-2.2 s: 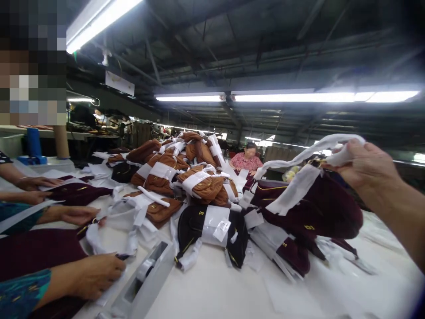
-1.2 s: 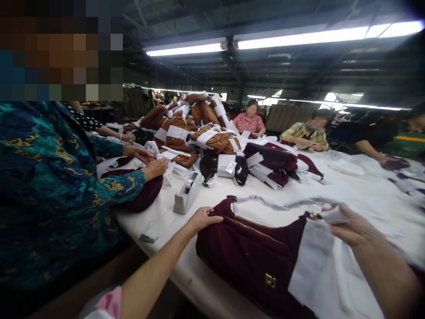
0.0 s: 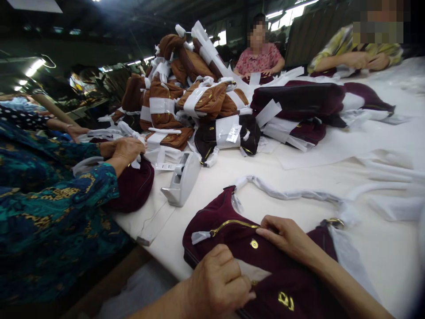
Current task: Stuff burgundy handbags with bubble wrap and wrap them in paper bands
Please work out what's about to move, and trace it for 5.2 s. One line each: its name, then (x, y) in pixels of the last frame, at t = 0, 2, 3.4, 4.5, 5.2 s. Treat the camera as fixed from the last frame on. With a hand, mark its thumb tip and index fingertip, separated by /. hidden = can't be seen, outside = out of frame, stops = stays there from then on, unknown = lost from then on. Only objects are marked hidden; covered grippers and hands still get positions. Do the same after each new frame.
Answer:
burgundy handbag with gold logo and wrapped strap: (266, 270) (271, 283) (263, 265) (255, 266) (228, 227)
left hand: (254, 292)/(242, 289) (248, 242)/(248, 230) (260, 260)/(255, 233) (230, 264)/(248, 246) (344, 305)/(322, 278)

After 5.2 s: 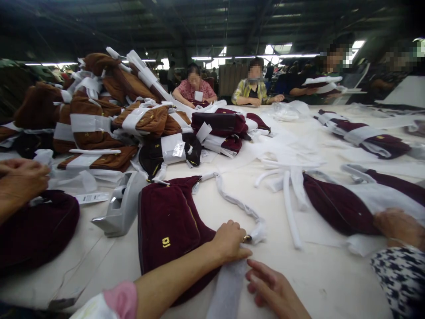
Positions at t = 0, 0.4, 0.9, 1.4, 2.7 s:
burgundy handbag with gold logo and wrapped strap: (176, 235) (173, 240) (168, 242) (167, 241) (172, 240)
left hand: (253, 254)/(243, 245) (245, 242)/(246, 238) (241, 228)/(245, 229) (229, 217)/(237, 220) (227, 222)/(233, 216)
right hand: (257, 269)/(251, 256) (252, 213)/(248, 212) (238, 225)/(248, 218) (243, 214)/(247, 203) (230, 219)/(230, 207)

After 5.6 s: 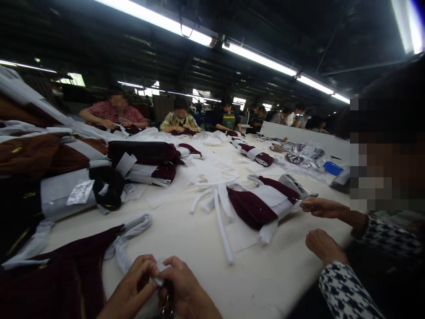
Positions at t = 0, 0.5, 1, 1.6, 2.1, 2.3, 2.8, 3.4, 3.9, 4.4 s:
burgundy handbag with gold logo and wrapped strap: (60, 284) (30, 308) (23, 312) (55, 289) outside outside outside outside outside outside
left hand: (156, 280)/(155, 283) (154, 276)/(150, 275) (159, 263)/(158, 268) (161, 261)/(161, 267) (157, 266)/(159, 264) (161, 271)/(161, 260) (163, 269)/(163, 263) (156, 264)/(157, 260) (156, 271)/(163, 268) (154, 271)/(156, 274)
right hand: (160, 279)/(163, 266) (160, 293)/(151, 284) (166, 276)/(159, 277) (168, 272)/(161, 269) (166, 275)/(161, 275) (164, 275)/(163, 275) (166, 270)/(166, 274) (165, 267)/(171, 262) (162, 266)/(167, 263) (161, 268)/(166, 264)

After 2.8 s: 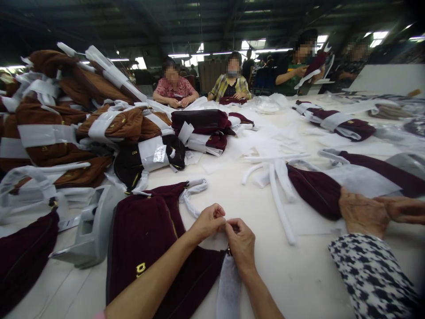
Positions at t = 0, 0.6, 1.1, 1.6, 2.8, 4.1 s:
burgundy handbag with gold logo and wrapped strap: (153, 248) (153, 250) (153, 254) (153, 252) (147, 251) (141, 256)
left hand: (224, 222)/(224, 217) (219, 216)/(219, 213) (219, 222)/(224, 221) (217, 221)/(219, 223) (205, 195)/(210, 194) (202, 233)/(211, 226)
right hand: (227, 224)/(226, 226) (226, 221)/(229, 218) (223, 219)/(226, 218) (223, 221)/(225, 219) (254, 207)/(262, 205) (208, 252)/(206, 246)

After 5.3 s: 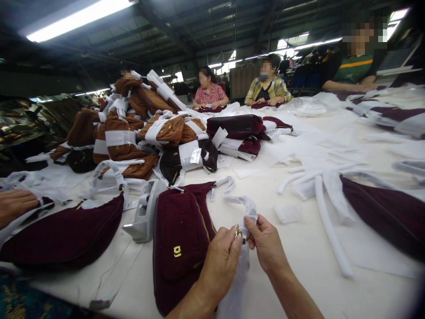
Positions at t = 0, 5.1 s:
right hand: (247, 218)/(248, 226) (351, 176)/(345, 180)

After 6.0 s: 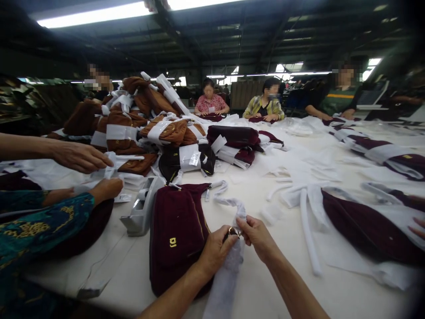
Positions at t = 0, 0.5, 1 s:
left hand: (237, 235)/(236, 238) (229, 224)/(238, 230) (232, 223)/(236, 227)
right hand: (239, 218)/(241, 228) (240, 237)/(237, 240) (240, 233)/(235, 230)

